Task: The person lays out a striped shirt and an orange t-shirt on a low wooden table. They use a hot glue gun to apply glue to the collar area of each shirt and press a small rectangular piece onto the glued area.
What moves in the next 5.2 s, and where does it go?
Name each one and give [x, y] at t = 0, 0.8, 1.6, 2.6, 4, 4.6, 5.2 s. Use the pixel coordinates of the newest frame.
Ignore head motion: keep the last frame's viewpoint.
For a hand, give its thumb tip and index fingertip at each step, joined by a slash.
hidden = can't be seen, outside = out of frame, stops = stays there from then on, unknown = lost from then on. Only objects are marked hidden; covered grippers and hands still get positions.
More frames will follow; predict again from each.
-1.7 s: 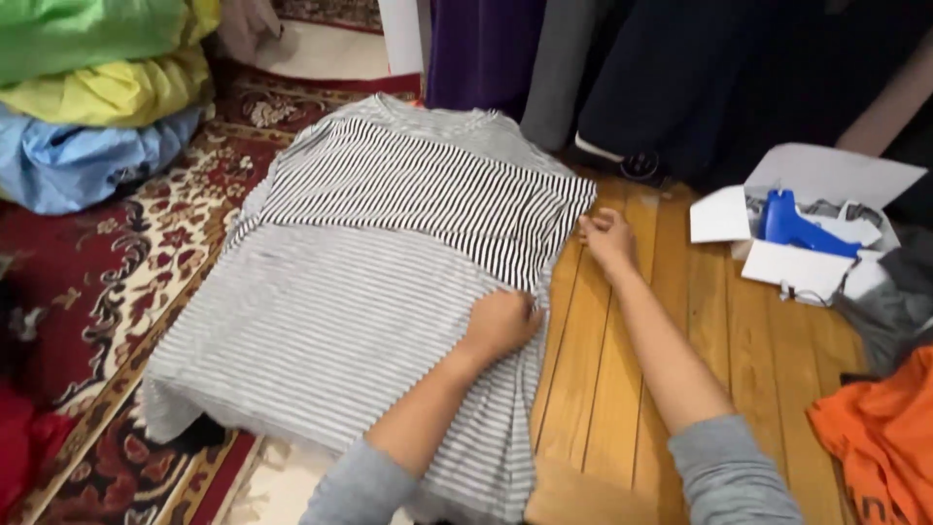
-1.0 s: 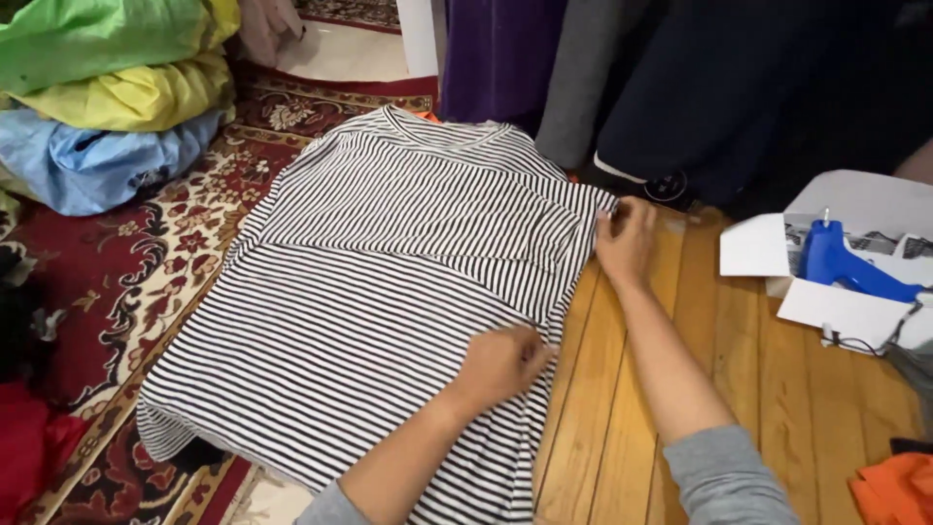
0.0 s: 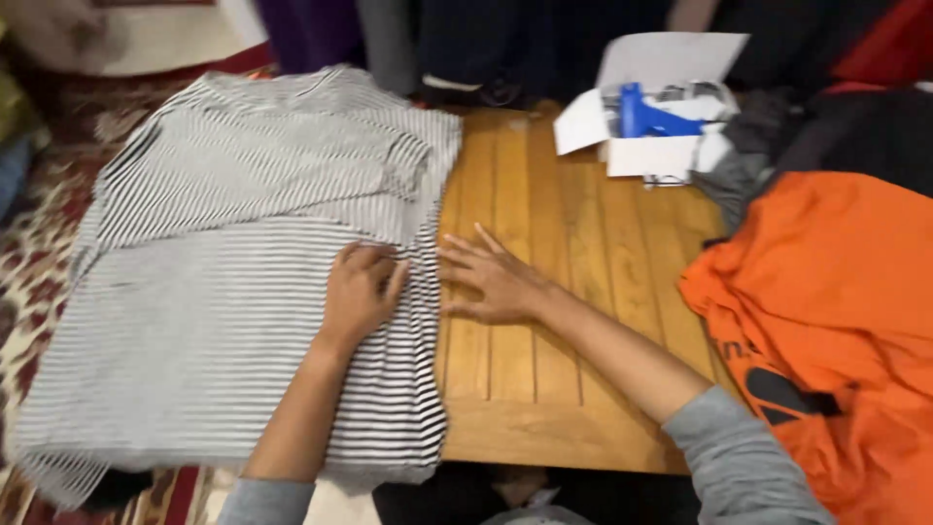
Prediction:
orange printed t-shirt: [831, 335] [932, 375] outside [613, 331] [619, 313] [780, 241] [547, 264]
left hand: [415, 270]/[406, 267] [714, 278]/[699, 248] [760, 249]/[754, 236] [469, 189]/[441, 197] [519, 243]/[519, 196] [536, 175]/[544, 178] [383, 156]/[379, 137]
right hand: [445, 311]/[437, 275] [853, 262]/[882, 215] outside [641, 261]/[649, 232] [667, 232]/[653, 212] outside [723, 166]/[721, 158]

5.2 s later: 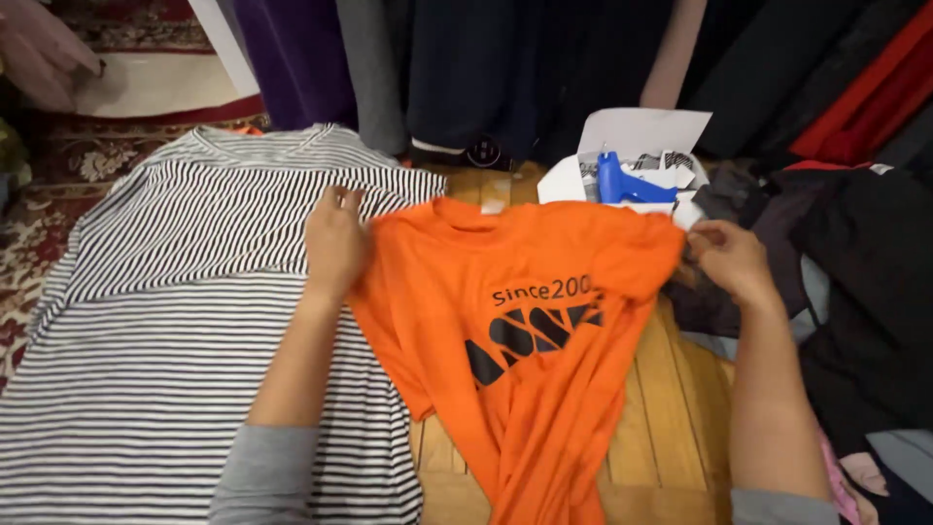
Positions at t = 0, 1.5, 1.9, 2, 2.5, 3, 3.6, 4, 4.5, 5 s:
orange printed t-shirt: [525, 335] [520, 306] [512, 302] [506, 292] [509, 280] [541, 313] [529, 355] [523, 375] [523, 376] [525, 387]
left hand: [366, 216]/[362, 198] [360, 242]/[353, 258] [347, 253]/[358, 261] [341, 241]/[345, 231] [382, 255]/[378, 280] [315, 275]/[313, 291] [367, 293]/[357, 293] [357, 267]/[339, 271] [311, 220]/[305, 213] [444, 300]/[428, 303]
right hand: [696, 234]/[694, 227] [720, 272]/[714, 266] [705, 283]/[703, 282] [717, 269]/[719, 262] [690, 265]/[692, 259] [765, 298]/[758, 282] [659, 343]/[651, 336] [674, 317]/[669, 306] [729, 289]/[727, 289] [591, 315]/[589, 304]

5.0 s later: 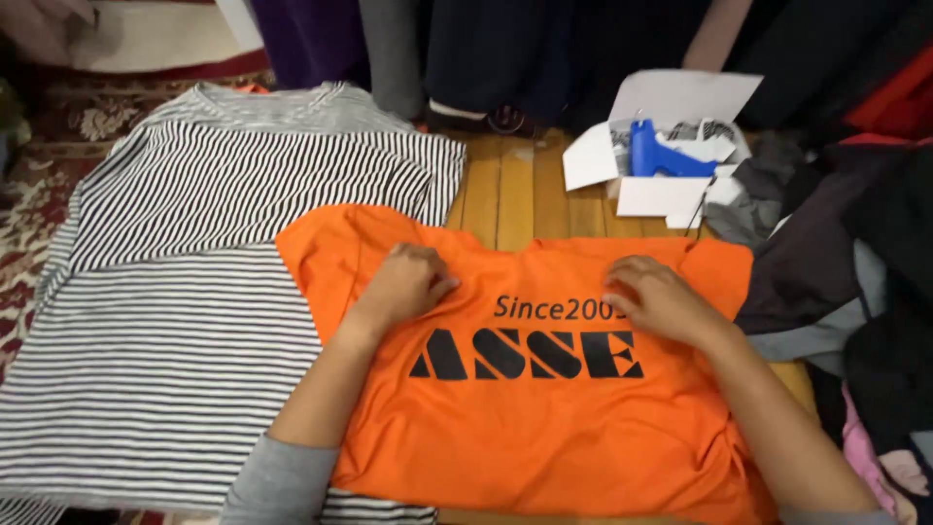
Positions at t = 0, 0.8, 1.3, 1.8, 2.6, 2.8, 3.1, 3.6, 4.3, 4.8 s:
orange printed t-shirt: [539, 372] [533, 358] [531, 365] [538, 363] [518, 364] [521, 355] [532, 364] [541, 356] stops
left hand: [456, 279]/[439, 282] [416, 215]/[411, 196] [444, 258]/[423, 226] [434, 247]/[434, 230] [409, 225]/[404, 215] [385, 267]/[382, 241] [231, 265]/[221, 276] [473, 283]/[474, 236] [529, 229]/[529, 224] [529, 227]/[527, 220]
right hand: [611, 298]/[609, 286] [656, 231]/[666, 213] [679, 296]/[698, 263] [785, 240]/[796, 213] [422, 256]/[423, 188] [473, 206]/[457, 183] [461, 212]/[454, 166] [578, 286]/[583, 248] [539, 221]/[534, 215] [542, 216]/[536, 210]

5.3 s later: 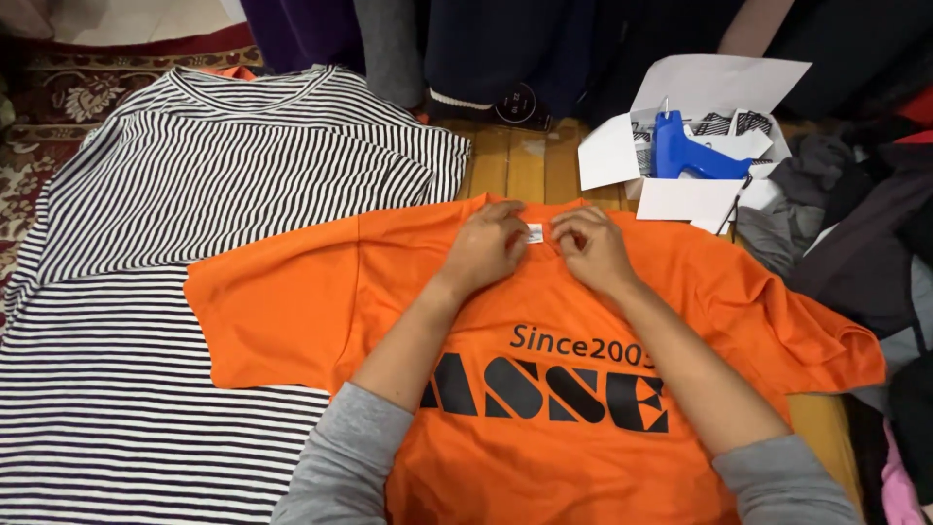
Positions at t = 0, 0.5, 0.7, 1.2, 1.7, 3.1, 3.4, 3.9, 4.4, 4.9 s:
blue tagging gun: [685, 155] [685, 155] [685, 155] [672, 150] [698, 137] [696, 287] [706, 287] [704, 281] [612, 300] [568, 305]
black and white hang tag: hidden hidden hidden hidden hidden hidden hidden [691, 119] [513, 258] [526, 258]
left hand: [523, 242]/[525, 233] [530, 247]/[527, 216] [523, 245]/[516, 216] [512, 238]/[513, 217] [519, 244]/[518, 217] [687, 161]/[685, 143] [694, 163]/[694, 140] [694, 126]/[693, 117] [512, 251]/[517, 235] [521, 251]/[524, 225]
right hand: [559, 236]/[552, 236] [537, 262]/[548, 223] [559, 257]/[563, 229] [689, 174]/[689, 134] [703, 169]/[723, 115] [688, 290]/[711, 266] [708, 289]/[719, 270] [698, 288]/[716, 265] [616, 326]/[615, 284] [556, 313]/[563, 281]

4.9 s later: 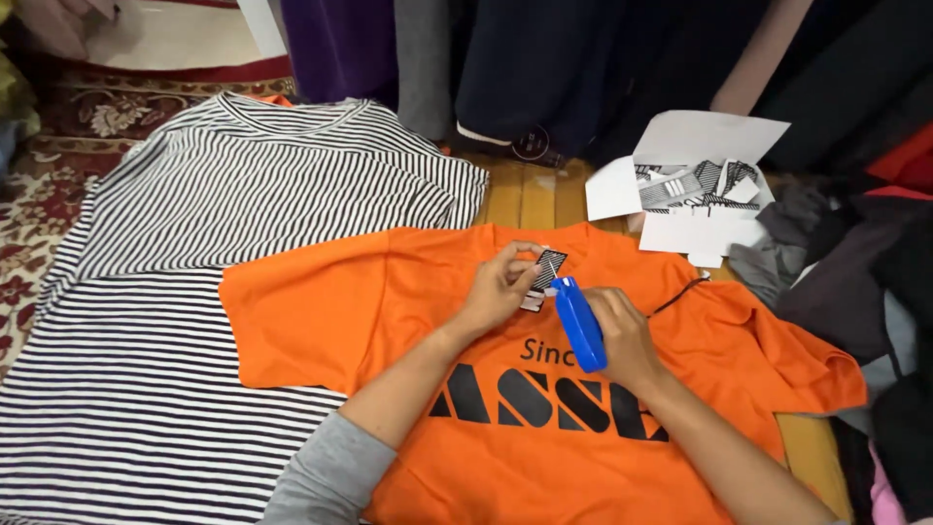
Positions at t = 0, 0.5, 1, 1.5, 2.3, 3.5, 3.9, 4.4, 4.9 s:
blue tagging gun: [580, 324] [605, 313] [640, 295] [636, 286] [642, 284] [651, 282] [639, 288] [631, 289] [631, 290]
black and white hang tag: [542, 279] [560, 297] [601, 288] [596, 281] [604, 279] [612, 277] [601, 282] [592, 281] [591, 292]
left hand: [538, 271]/[542, 248] [560, 287]/[565, 264] [505, 244]/[518, 234] [542, 243]/[539, 239] [508, 192]/[508, 199] [527, 184]/[522, 186] [528, 246]/[532, 232] [532, 248]/[536, 244] [557, 254]/[554, 239]
right hand: [569, 330]/[576, 302] [575, 314]/[586, 304] [603, 295]/[601, 281] [606, 289]/[599, 278] [610, 282]/[605, 277] [615, 280]/[610, 279] [603, 282]/[599, 277] [596, 292]/[593, 280] [605, 285]/[599, 277]

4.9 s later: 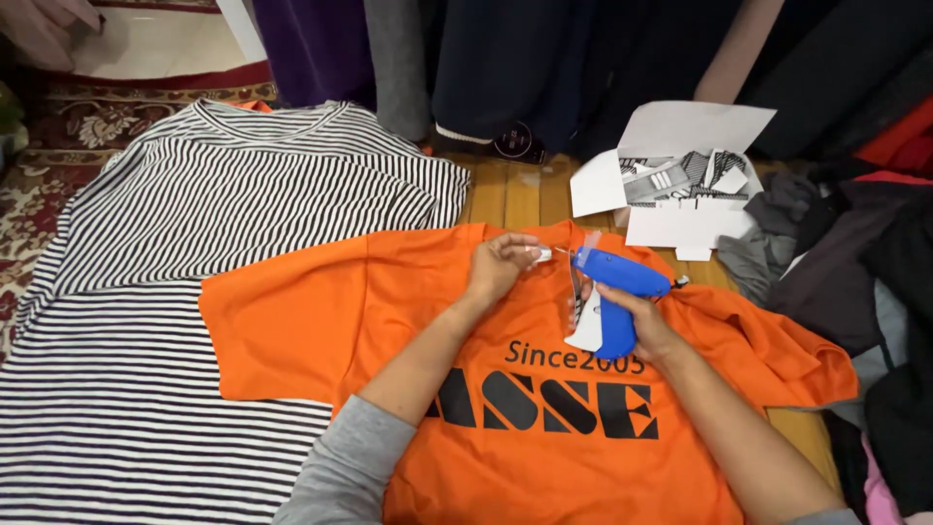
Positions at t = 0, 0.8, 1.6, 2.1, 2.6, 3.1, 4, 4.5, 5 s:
blue tagging gun: [615, 289] [614, 291] [610, 295] [611, 300] [604, 297] [608, 297] [615, 291] [624, 284] [714, 191]
black and white hang tag: [576, 292] [573, 291] [568, 292] [571, 296] [560, 297] [557, 290] [546, 289] [532, 285] [527, 309]
left hand: [541, 254]/[538, 238] [543, 256]/[542, 239] [544, 261]/[547, 244] [552, 267]/[555, 249] [552, 269]/[552, 247] [558, 273]/[556, 252] [545, 252]/[548, 240] [537, 269]/[522, 239] [516, 274]/[515, 258]
right hand: [588, 284]/[584, 276] [585, 289]/[584, 278] [580, 289]/[569, 289] [595, 288]/[578, 308] [576, 290]/[562, 291] [574, 288]/[561, 296] [593, 282]/[590, 309] [597, 278]/[582, 285] [719, 233]/[723, 175]

